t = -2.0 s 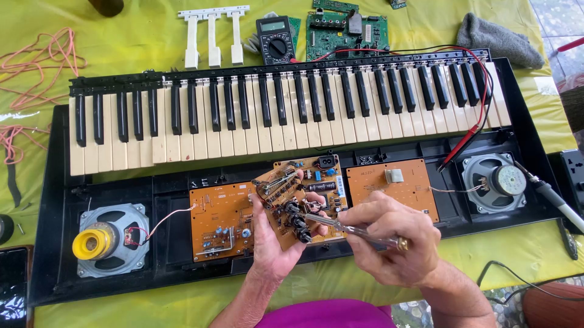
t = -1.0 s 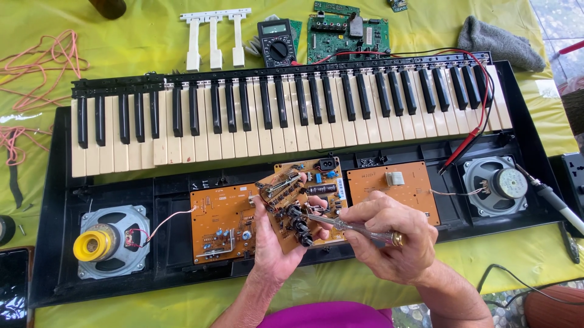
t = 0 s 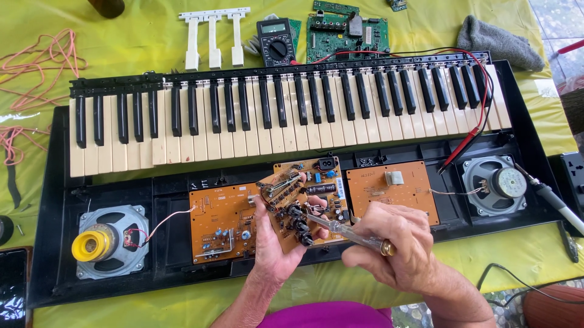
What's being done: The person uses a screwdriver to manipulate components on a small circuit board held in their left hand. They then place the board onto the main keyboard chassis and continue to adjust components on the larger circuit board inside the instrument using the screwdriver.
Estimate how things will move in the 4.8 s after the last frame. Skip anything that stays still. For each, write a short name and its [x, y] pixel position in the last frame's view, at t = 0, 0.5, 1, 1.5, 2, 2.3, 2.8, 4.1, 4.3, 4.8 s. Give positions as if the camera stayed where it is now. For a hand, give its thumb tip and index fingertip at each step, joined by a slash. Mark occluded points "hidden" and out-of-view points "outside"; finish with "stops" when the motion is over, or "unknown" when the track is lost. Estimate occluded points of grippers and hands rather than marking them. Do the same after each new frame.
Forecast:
small brown circuit board with three black knobs: [287, 209] [289, 208] [286, 207] [285, 208] [285, 207] [284, 208] [280, 205] stops
clear-handled screwdriver with brass cap: [349, 233] [346, 239] [344, 238] [349, 231] [345, 235] [347, 232] [360, 238] [352, 237] stops
left hand: [260, 198]/[305, 180] [261, 195]/[307, 182] [258, 195]/[303, 177] [258, 196]/[304, 180] [255, 196]/[301, 177] [252, 198]/[300, 177] [248, 194]/[295, 177] [241, 195]/[287, 175] stops
right hand: [347, 259]/[363, 227] [344, 249]/[351, 243] [344, 261]/[351, 237] [348, 237]/[362, 232] [342, 244]/[357, 241] [349, 253]/[368, 241] [361, 253]/[376, 236] [352, 236]/[372, 230] stops

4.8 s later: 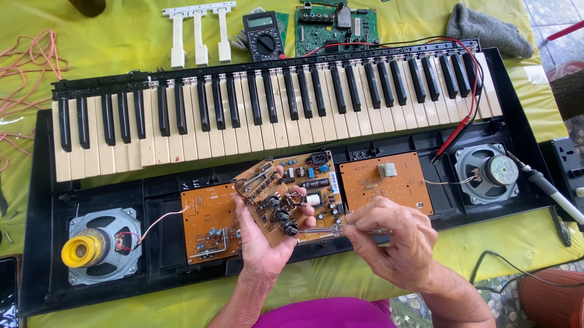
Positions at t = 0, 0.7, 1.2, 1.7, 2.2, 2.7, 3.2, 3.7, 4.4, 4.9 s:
small brown circuit board with three black knobs: [270, 201] [269, 201] [271, 201] [272, 200] [272, 201] [275, 203] [275, 205] [277, 205] [280, 207] [282, 204]
clear-handled screwdriver with brass cap: [345, 231] [335, 240] [337, 236] [331, 241] [337, 244] [344, 250] [350, 245] [386, 229] [323, 206] [328, 196]
left hand: [235, 194]/[282, 173] [234, 194]/[279, 172] [237, 194]/[282, 172] [238, 192]/[283, 173] [238, 194]/[284, 173] [243, 193]/[294, 176] [241, 194]/[293, 178] [244, 195]/[295, 178] [246, 194]/[297, 177] [252, 192]/[289, 172]
right hand: [346, 227]/[365, 223] [336, 246]/[346, 244] [333, 244]/[354, 237] [342, 250]/[341, 248] [345, 256]/[345, 252] [342, 266]/[369, 263] [344, 256]/[380, 244] [396, 231]/[432, 223] [311, 210]/[325, 204] [322, 199]/[323, 203]

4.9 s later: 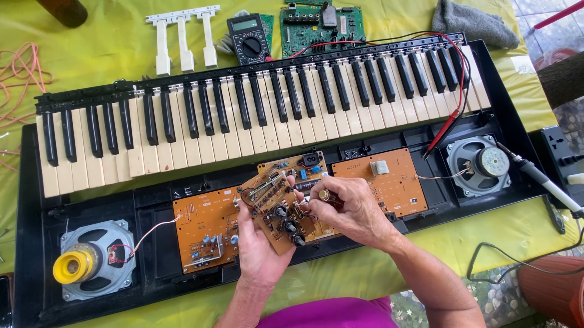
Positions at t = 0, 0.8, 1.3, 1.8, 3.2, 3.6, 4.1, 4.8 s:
small brown circuit board with three black knobs: [275, 209] [288, 213] [283, 211] [282, 212] [282, 214] [260, 207] [226, 207] [219, 207]
clear-handled screwdriver with brass cap: [319, 198] [320, 185] [313, 192] [308, 196] [307, 201] [337, 193] [359, 199] [357, 205]
left hand: [244, 198]/[280, 176] [232, 202]/[286, 184] [231, 201]/[276, 182] [243, 204]/[274, 183] [246, 208]/[277, 185] [213, 210]/[249, 177] [178, 219]/[207, 176] [174, 219]/[197, 181]
right hand: [314, 202]/[316, 205] [315, 187]/[312, 188] [299, 196]/[304, 190] [294, 202]/[294, 184] [290, 197]/[304, 199] [308, 206]/[322, 184] [338, 196]/[349, 193] [342, 191]/[351, 194]

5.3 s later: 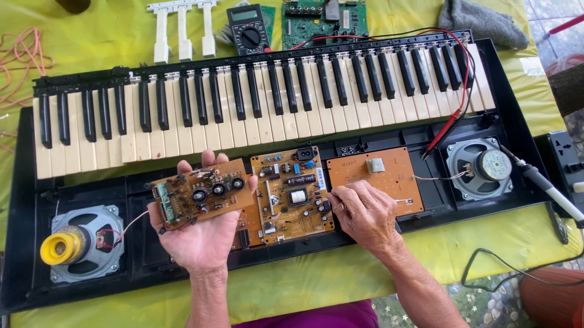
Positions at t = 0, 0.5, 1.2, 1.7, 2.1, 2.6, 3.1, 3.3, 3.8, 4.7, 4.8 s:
small brown circuit board with three black knobs: [202, 194] [199, 195] [197, 200] [204, 198] [225, 194] [255, 182] [252, 116] [255, 122] [263, 120] [266, 124] [266, 123]
clear-handled screwdriver with brass cap: [343, 206] [343, 208] [343, 209] [344, 210] [338, 196] [297, 162] [322, 136] [332, 126] [353, 104] hidden hidden
left hand: [155, 203]/[183, 166] [152, 203]/[183, 165] [151, 202]/[189, 167] [154, 203]/[195, 168] [179, 199]/[212, 162] [206, 188]/[233, 149] [198, 140]/[210, 103] [214, 156]/[205, 104] [238, 152]/[228, 98] [236, 151]/[233, 105] [235, 152]/[231, 107]
right hand: [330, 192]/[337, 193] [328, 195]/[336, 195] [324, 197]/[331, 197] [324, 200]/[332, 199] [310, 202]/[319, 175] [291, 199]/[279, 145] [285, 141]/[276, 88] [284, 141]/[277, 96] [291, 138]/[284, 94] [294, 143]/[286, 102] [295, 144]/[286, 101]

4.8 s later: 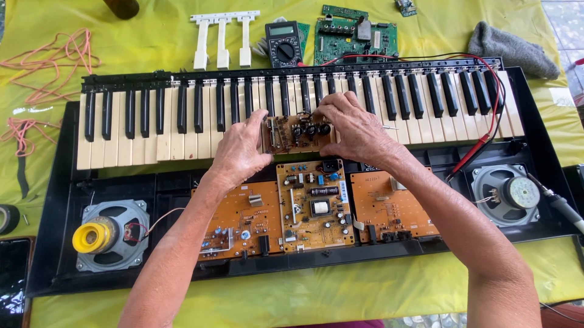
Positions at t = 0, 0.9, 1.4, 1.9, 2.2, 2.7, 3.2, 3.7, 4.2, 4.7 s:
clear-handled screwdriver with brass cap: hidden hidden [340, 117] [323, 139] [343, 115] [345, 131] [338, 137] [333, 138] [328, 111] [331, 104]
left hand: [263, 159]/[264, 116] [262, 162]/[262, 108] [248, 145]/[248, 96] [312, 139]/[320, 117] [309, 126]/[324, 103] [303, 147]/[311, 91] [301, 149]/[311, 89] [302, 154]/[312, 85] [305, 157]/[308, 84] [305, 154]/[304, 83]
right hand: [323, 155]/[318, 114] [333, 146]/[323, 109] [337, 122]/[329, 106] [313, 152]/[311, 122] [327, 116]/[336, 107] [331, 131]/[336, 124] [323, 134]/[325, 130] [320, 137]/[322, 133] [320, 112]/[326, 100] [333, 92]/[341, 89]

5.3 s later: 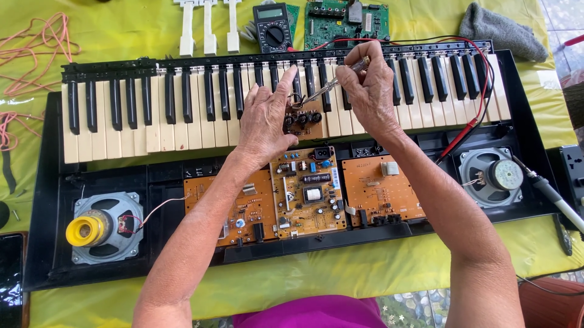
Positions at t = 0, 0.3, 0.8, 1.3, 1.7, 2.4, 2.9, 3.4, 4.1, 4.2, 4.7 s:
clear-handled screwdriver with brass cap: [332, 84] [329, 97] [324, 90] [325, 74] [326, 70] [316, 96] [336, 99] [384, 159] [392, 212] [390, 224] [391, 252]
left hand: [297, 141]/[290, 67] [296, 140]/[289, 68] [298, 141]/[290, 69] [296, 141]/[290, 70] [297, 142]/[289, 70] [296, 143]/[288, 69] [295, 140]/[287, 69] [294, 141]/[295, 68] [356, 215]/[356, 173] [380, 220]/[372, 198] [356, 220]/[362, 229]
right hand: [341, 67]/[349, 64] [334, 89]/[343, 86] [325, 79]/[334, 72] [326, 59]/[334, 51] [330, 54]/[336, 46] [310, 94]/[319, 89] [343, 86]/[354, 84] [388, 155]/[399, 149] [392, 210]/[409, 209] [381, 219]/[395, 218] [424, 229]/[411, 221]

